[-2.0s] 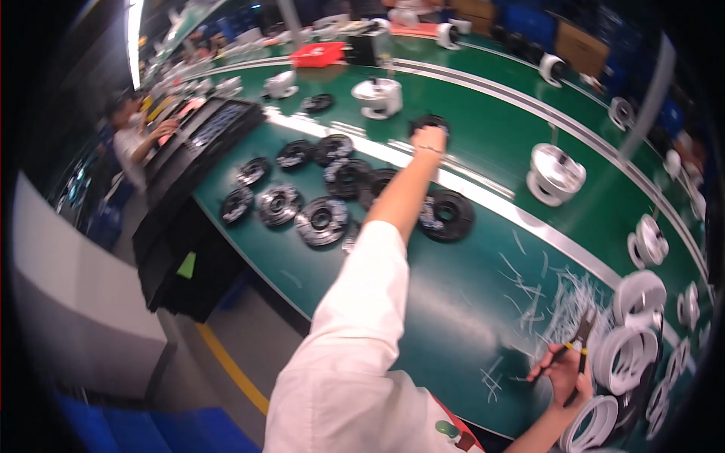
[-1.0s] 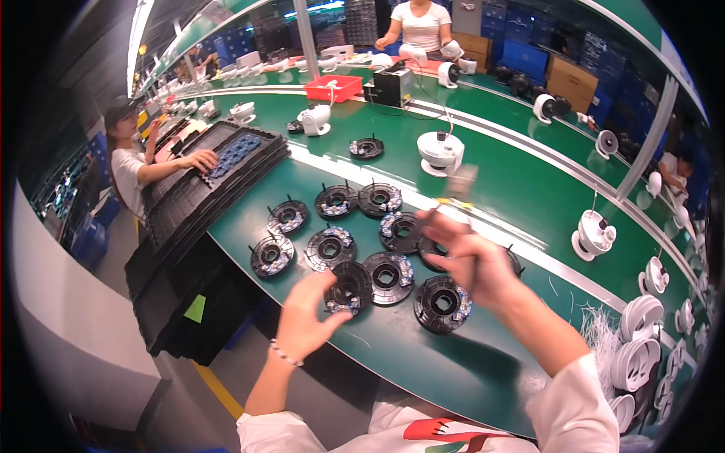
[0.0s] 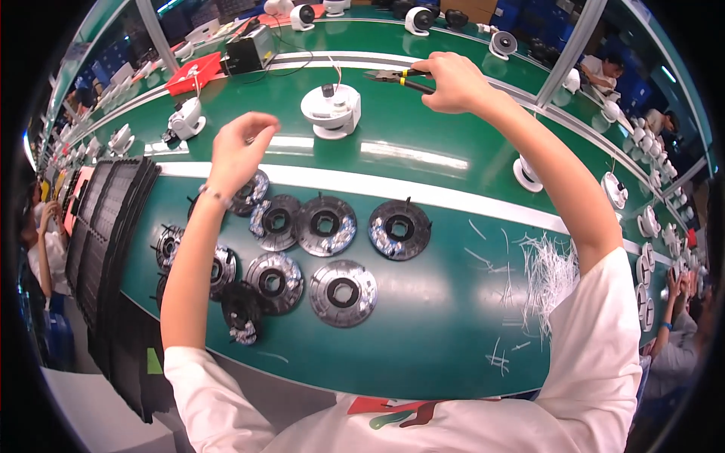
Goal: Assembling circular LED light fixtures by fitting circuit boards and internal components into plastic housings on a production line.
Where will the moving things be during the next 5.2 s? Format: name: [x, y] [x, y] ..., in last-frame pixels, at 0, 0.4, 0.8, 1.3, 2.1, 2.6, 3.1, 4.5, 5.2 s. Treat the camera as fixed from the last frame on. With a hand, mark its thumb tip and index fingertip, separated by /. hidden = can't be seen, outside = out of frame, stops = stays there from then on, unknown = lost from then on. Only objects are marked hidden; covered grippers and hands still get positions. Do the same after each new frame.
yellow and black cutting pliers: [404, 78] [372, 82] [370, 87] [382, 88] [416, 28] [400, 29] [308, 72] [288, 95] [315, 93]
black disc with circuit board: [235, 133] [235, 133] [235, 133] [256, 133] [292, 133] hidden hidden [177, 208] [177, 208]
left hand: [270, 130]/[273, 125] [321, 104]/[336, 90] [330, 97]/[335, 90] [359, 86]/[352, 85] [302, 146]/[296, 135] [182, 166]/[182, 161] [172, 176]/[171, 176] [264, 96]/[264, 94] [286, 88]/[288, 88]
right hand: [428, 95]/[412, 73] [399, 91]/[389, 76] [395, 94]/[387, 83] [400, 97]/[396, 87] [438, 39]/[423, 22] [432, 40]/[410, 18] [340, 77]/[320, 57] [306, 99]/[306, 97] [334, 97]/[335, 91]

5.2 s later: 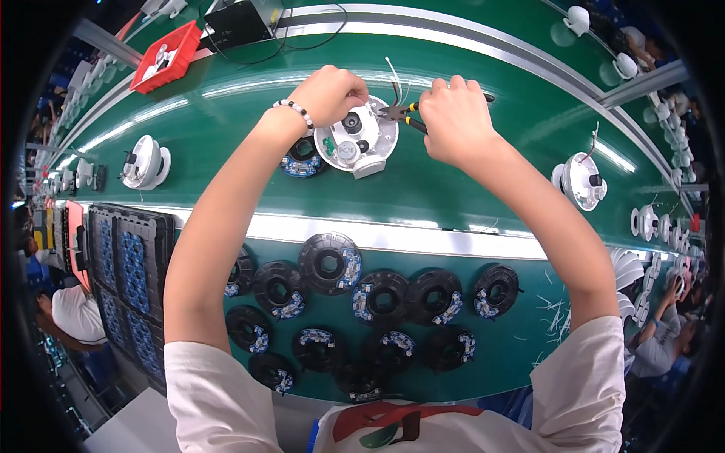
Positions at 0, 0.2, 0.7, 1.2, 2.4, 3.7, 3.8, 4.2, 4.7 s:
yellow and black cutting pliers: [408, 113] [405, 115] [561, 127] [454, 180] [338, 224] [307, 228] [312, 228] [413, 292] [545, 339]
black disc with circuit board: [304, 154] [304, 154] [304, 154] [315, 155] [192, 276] stops
white housing with motor and wires: [145, 163] [145, 163] [145, 163] [145, 163] [186, 159] [228, 188] [231, 188] [273, 143] [394, 123]
left hand: [357, 97]/[359, 95] [367, 97]/[368, 96] [399, 191]/[405, 150] [324, 193]/[318, 158] [191, 185]/[187, 169] [245, 224]/[192, 192] [247, 225]/[197, 190] [272, 174]/[262, 147] [353, 176]/[349, 165]
right hand: [441, 129]/[440, 117] [439, 129]/[437, 122] [552, 146]/[564, 123] [441, 202]/[450, 166] [337, 255]/[333, 218] [308, 232]/[313, 253] [314, 237]/[322, 256] [418, 315]/[406, 299] [533, 348]/[555, 340]

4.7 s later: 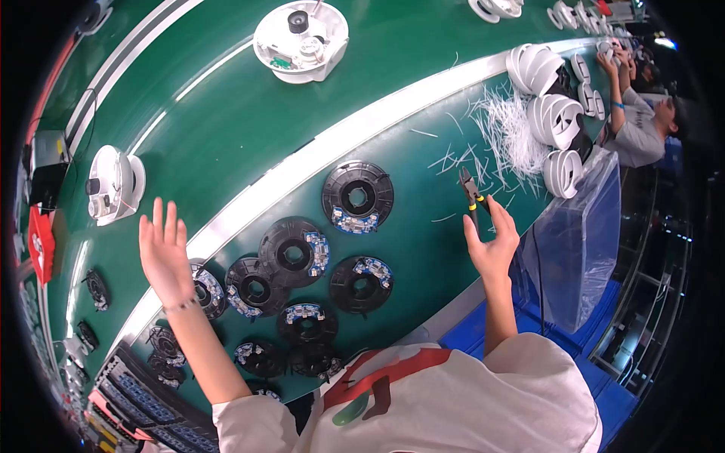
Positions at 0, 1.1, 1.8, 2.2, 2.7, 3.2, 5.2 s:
yellow and black cutting pliers: [475, 202] [147, 449] outside [160, 450] outside [206, 405] [200, 433]
left hand: [143, 224]/[148, 209] outside/[166, 452] outside [177, 451]/outside outside/[168, 452] [229, 449]/[245, 439] unknown
right hand: [467, 220]/[488, 197] [254, 346]/[238, 338] [257, 258]/[244, 246] [268, 258]/[243, 217] [259, 304]/[224, 266] [216, 396]/[232, 398] [219, 447]/outside

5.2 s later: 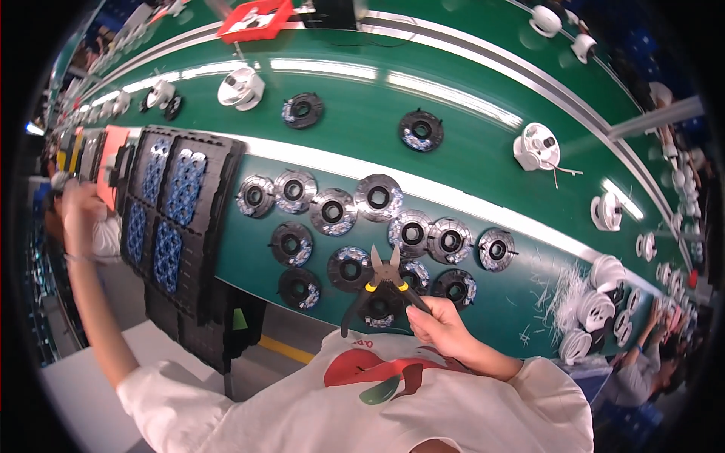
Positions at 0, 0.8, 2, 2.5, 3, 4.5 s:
yellow and black cutting pliers: [386, 285] [481, 267] [565, 266] [550, 283] [490, 325] [492, 325]
black disc with circuit board: [420, 130] [420, 130] [420, 130] [420, 130] [420, 130] [491, 139]
left hand: [94, 192]/[102, 191] [488, 283]/[488, 273] [457, 227]/[467, 222] [473, 317]/[484, 315] [484, 388]/[488, 378] [509, 148]/[502, 125]
right hand: [410, 305]/[417, 324] [456, 298]/[458, 261] [547, 279]/[551, 263] [550, 298]/[529, 281] [496, 335]/[501, 315] [579, 351]/[587, 351]

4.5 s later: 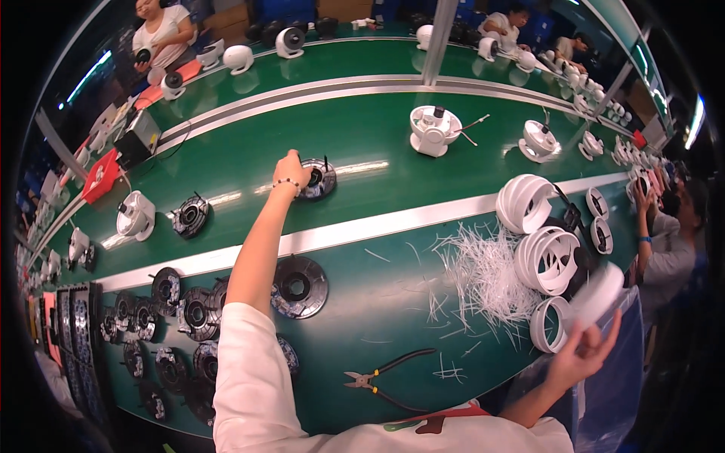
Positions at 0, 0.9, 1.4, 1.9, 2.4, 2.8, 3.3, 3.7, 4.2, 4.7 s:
black disc with circuit board: [314, 179] [301, 314] [337, 343] [349, 341] [351, 344] [390, 302] [413, 176] [408, 181] stops
black disc with circuit board: [191, 216] [191, 216] [191, 216] [191, 216] [191, 216] [191, 216] [191, 216] [294, 191] [307, 210] [313, 304]
white plastic ring housing: [596, 297] [394, 344] [354, 334] [359, 340] [351, 345] [380, 303] [424, 177] [408, 180] stops
white plastic ring housing: [552, 324] [552, 324] [552, 324] [552, 324] [552, 324] [552, 324] [552, 321] [552, 323] [478, 334] [386, 348]
left hand: [309, 168]/[290, 153] [294, 332]/[273, 313] [285, 347]/[328, 313] [305, 340]/[327, 293] [276, 321]/[344, 299] [351, 293]/[376, 263] [332, 160]/[340, 164] [276, 159]/[262, 154] [279, 205]/[278, 193] [279, 314]/[285, 290]
right hand: [573, 324]/[587, 314] [397, 378]/[395, 300] [350, 394]/[383, 283] [361, 397]/[381, 289] [367, 388]/[360, 293] [363, 356]/[426, 265] [525, 323]/[538, 314] [534, 327]/[540, 330] [462, 383]/[472, 379] [387, 387]/[385, 321]

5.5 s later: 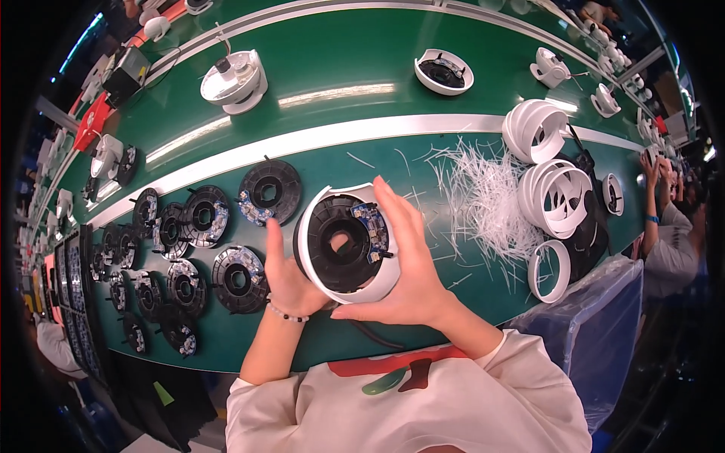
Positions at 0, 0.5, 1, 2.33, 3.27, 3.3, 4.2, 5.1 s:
yellow and black cutting pliers: [347, 304] [347, 304] [347, 304] [347, 304] [347, 304] [347, 304] [347, 304] [350, 288]
black disc with circuit board: [339, 242] [340, 244] [346, 241] [342, 228] [369, 215] [370, 216] [359, 176] [326, 73]
white plastic ring housing: [350, 243] [347, 250] [351, 247] [350, 224] [376, 220] [376, 220] [365, 174] [327, 73]
left hand: [266, 220]/[338, 203] [278, 224]/[327, 192] [266, 223]/[337, 189] [293, 185]/[344, 182] [314, 206]/[331, 167] [314, 207]/[333, 173] [316, 137]/[349, 140] [311, 35]/[305, 25]
right hand: [343, 306]/[384, 187] [341, 308]/[374, 199] [357, 303]/[365, 190] [371, 283]/[373, 251] [435, 197]/[412, 160] [440, 190]/[410, 162] [464, 216]/[482, 178] [395, 294]/[380, 264]

